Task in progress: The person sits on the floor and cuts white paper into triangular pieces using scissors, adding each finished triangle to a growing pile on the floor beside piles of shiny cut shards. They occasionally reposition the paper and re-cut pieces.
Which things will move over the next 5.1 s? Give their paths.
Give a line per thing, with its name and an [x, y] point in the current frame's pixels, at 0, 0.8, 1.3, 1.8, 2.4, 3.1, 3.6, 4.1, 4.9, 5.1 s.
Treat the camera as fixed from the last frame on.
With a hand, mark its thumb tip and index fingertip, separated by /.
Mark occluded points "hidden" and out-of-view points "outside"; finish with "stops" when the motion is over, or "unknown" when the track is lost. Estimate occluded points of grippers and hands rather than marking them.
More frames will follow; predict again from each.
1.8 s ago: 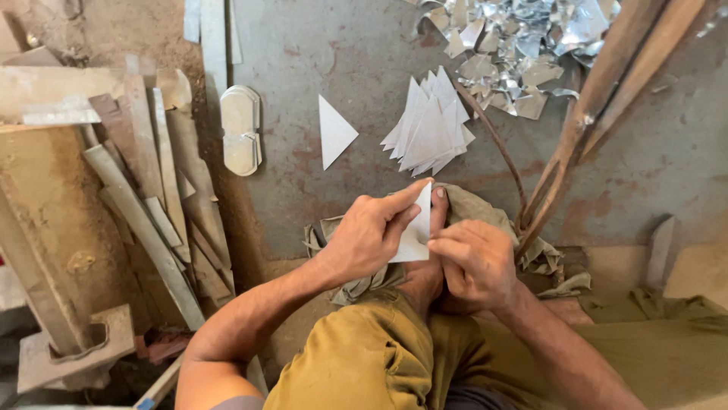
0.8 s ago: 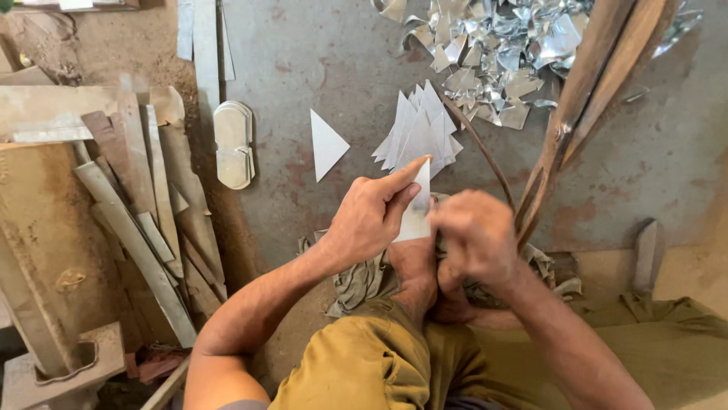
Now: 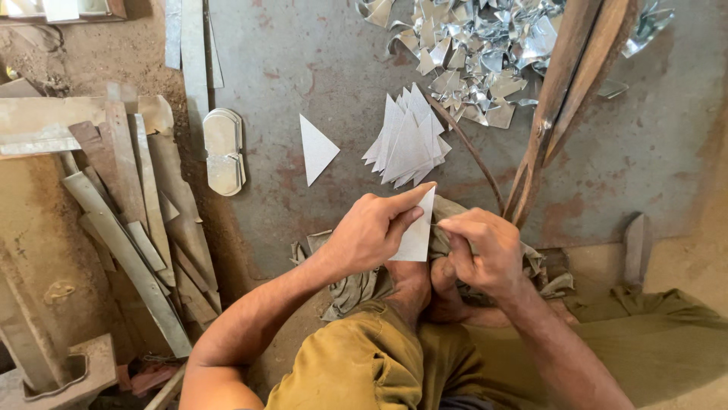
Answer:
triangular sheet-metal piece: [316, 149] [320, 144] [315, 147] [364, 185] [395, 206] [386, 195] [388, 179] [387, 177] [393, 275] [395, 277]
small thin metal scribing tool: [441, 229] [485, 245] [485, 276] [481, 273] [421, 218] hidden hidden hidden hidden hidden
left hand: [417, 212]/[430, 179] [343, 153]/[307, 120] [328, 164]/[299, 139] [360, 184]/[366, 138] [361, 177]/[386, 141] [337, 164]/[363, 129] [340, 152]/[362, 117] [346, 151]/[366, 124] [397, 255]/[413, 237] [396, 257]/[410, 239]
right hand: [451, 231]/[452, 224] [486, 253]/[488, 230] [493, 280]/[494, 259] [484, 276]/[490, 254] [428, 223]/[436, 216] [418, 208]/[418, 214] [420, 203]/[418, 196] [414, 212]/[414, 204] [420, 273]/[412, 268] [422, 269]/[414, 263]

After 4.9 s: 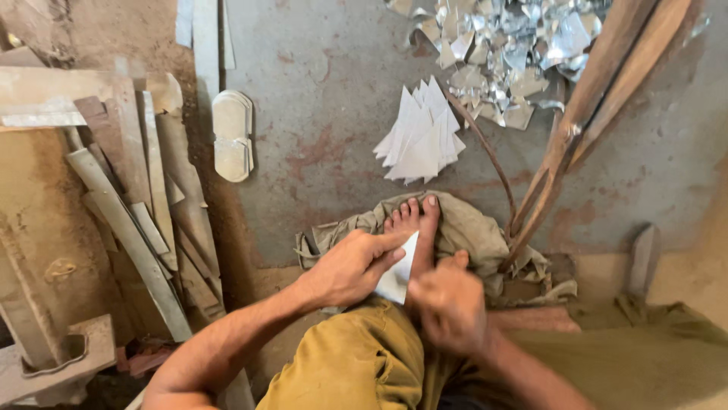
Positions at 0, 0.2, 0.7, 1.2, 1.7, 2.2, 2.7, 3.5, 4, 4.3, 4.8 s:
triangular sheet-metal piece: [399, 272] [400, 275] [400, 272] [414, 182] hidden hidden hidden hidden hidden hidden hidden
small thin metal scribing tool: hidden hidden hidden [441, 267] [477, 267] [483, 263] [448, 218] hidden hidden hidden hidden
large rusty metal shears: [573, 131] [573, 131] [573, 131] [573, 131] [573, 131] [573, 131] [573, 131] [564, 122] [551, 108] [542, 102] [532, 101]
pile of white triangular pieces: [421, 134] [421, 134] [421, 134] [421, 134] [421, 134] [421, 134] [421, 134] [421, 134] [421, 134] [403, 124] [405, 142]
left hand: [403, 253]/[420, 235] [403, 254]/[417, 237] [401, 251]/[417, 235] [409, 162]/[414, 140] [424, 171]/[460, 123] [419, 161]/[452, 119] [416, 164]/[426, 126] outside [378, 34]/[342, 1] [409, 108]/[364, 74] [371, 96]/[363, 65]
right hand: [425, 271]/[418, 267] [427, 268]/[420, 261] [422, 277]/[414, 272] [446, 278]/[450, 270] [478, 275]/[491, 260] [489, 265]/[502, 253] [455, 224]/[478, 195] [521, 215]/[541, 205] [491, 184]/[521, 163] [487, 186]/[514, 167] [485, 184]/[509, 167]

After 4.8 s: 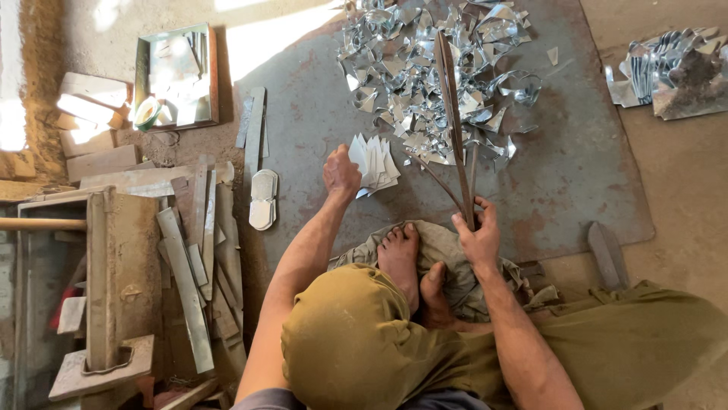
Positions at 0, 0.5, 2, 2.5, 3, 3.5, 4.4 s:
thin stack of triangular sheet-metal pieces: hidden hidden hidden hidden hidden [379, 179] [405, 210]
left hand: [357, 159]/[349, 141] [378, 177]/[350, 156] [366, 146]/[361, 160] [367, 167]/[344, 152] [378, 174]/[361, 164] [387, 163]/[378, 160] [408, 185]/[422, 195]
right hand: [455, 211]/[472, 197] [455, 210]/[472, 194] [393, 213]/[395, 192] [382, 195]/[384, 178] [381, 187]/[388, 159] [382, 179]/[388, 171] [401, 232]/[412, 206]

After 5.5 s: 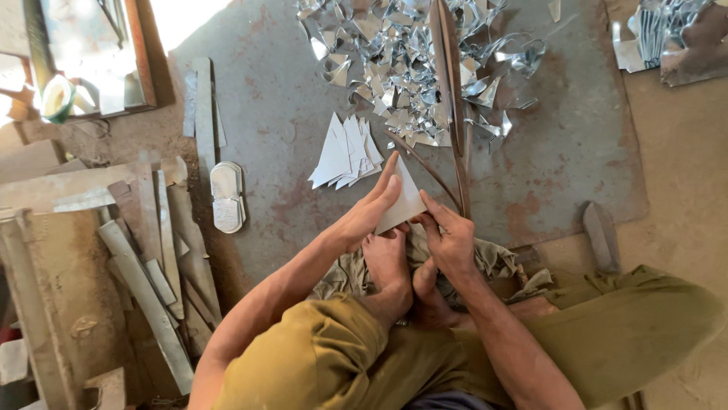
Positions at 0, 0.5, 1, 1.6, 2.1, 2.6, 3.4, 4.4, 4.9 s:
large rusty metal shears: [454, 121] [454, 121] [454, 121] [454, 121] [454, 121] [478, 130] [476, 137] [472, 134] [468, 137]
thin stack of triangular sheet-metal pieces: [402, 199] [415, 195] [413, 200] [416, 200] [427, 180] [409, 68] [449, 75] [449, 85] [449, 87]
left hand: [392, 179]/[393, 156] [402, 179]/[403, 152] [389, 171]/[402, 159] [404, 178]/[411, 169] [432, 209]/[407, 131] [415, 100]/[378, 18] [456, 115]/[431, 27] [455, 117]/[438, 31] [453, 122]/[433, 41]
right hand: [421, 215]/[422, 189] [438, 216]/[433, 189] [441, 211]/[434, 185] [438, 208]/[435, 184] [453, 202]/[444, 171] [471, 259]/[487, 237] [463, 282]/[484, 252] [466, 269]/[476, 246] [455, 266]/[464, 267]

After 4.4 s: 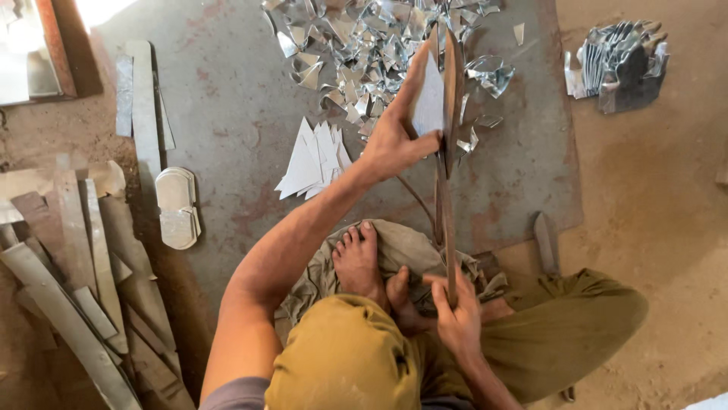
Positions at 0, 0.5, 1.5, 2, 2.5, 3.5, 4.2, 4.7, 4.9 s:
thin stack of triangular sheet-metal pieces: [429, 102] [427, 104] [450, 210] outside [463, 101] [465, 106] [461, 111] stops
left hand: [433, 135]/[421, 48] [429, 139]/[414, 57] [420, 207]/[425, 190] outside/[356, 1] [436, 86]/[428, 86] [442, 88]/[435, 74] [439, 103]/[436, 95] [443, 99]/[445, 90] [440, 99]/[439, 91]
right hand: [435, 278]/[443, 255] [424, 275]/[431, 275] [470, 209]/[464, 207] [428, 241]/[456, 220] [434, 302]/[428, 291] [434, 267]/[454, 244] [425, 293]/[438, 268] [418, 284]/[439, 266] [421, 288]/[437, 270]

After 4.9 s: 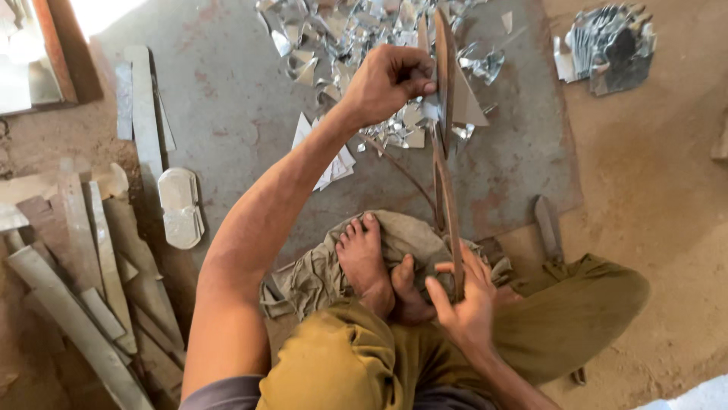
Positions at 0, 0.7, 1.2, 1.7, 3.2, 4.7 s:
pile of white triangular pieces: [324, 156] [324, 156] [324, 156] [324, 156] [312, 155] [281, 173]
thin stack of triangular sheet-metal pieces: [458, 98] [343, 201] [361, 212] [338, 226] [376, 195] [340, 166]
left hand: [436, 86]/[435, 78] [336, 216]/[329, 206] [349, 232]/[351, 227] [341, 229]/[343, 224] [338, 195]/[357, 150] [343, 207]/[304, 161]
right hand: [427, 276]/[442, 257] [353, 225]/[344, 221] [357, 240]/[360, 235] [352, 244]/[356, 242] [387, 212]/[394, 212] [353, 179]/[357, 184]

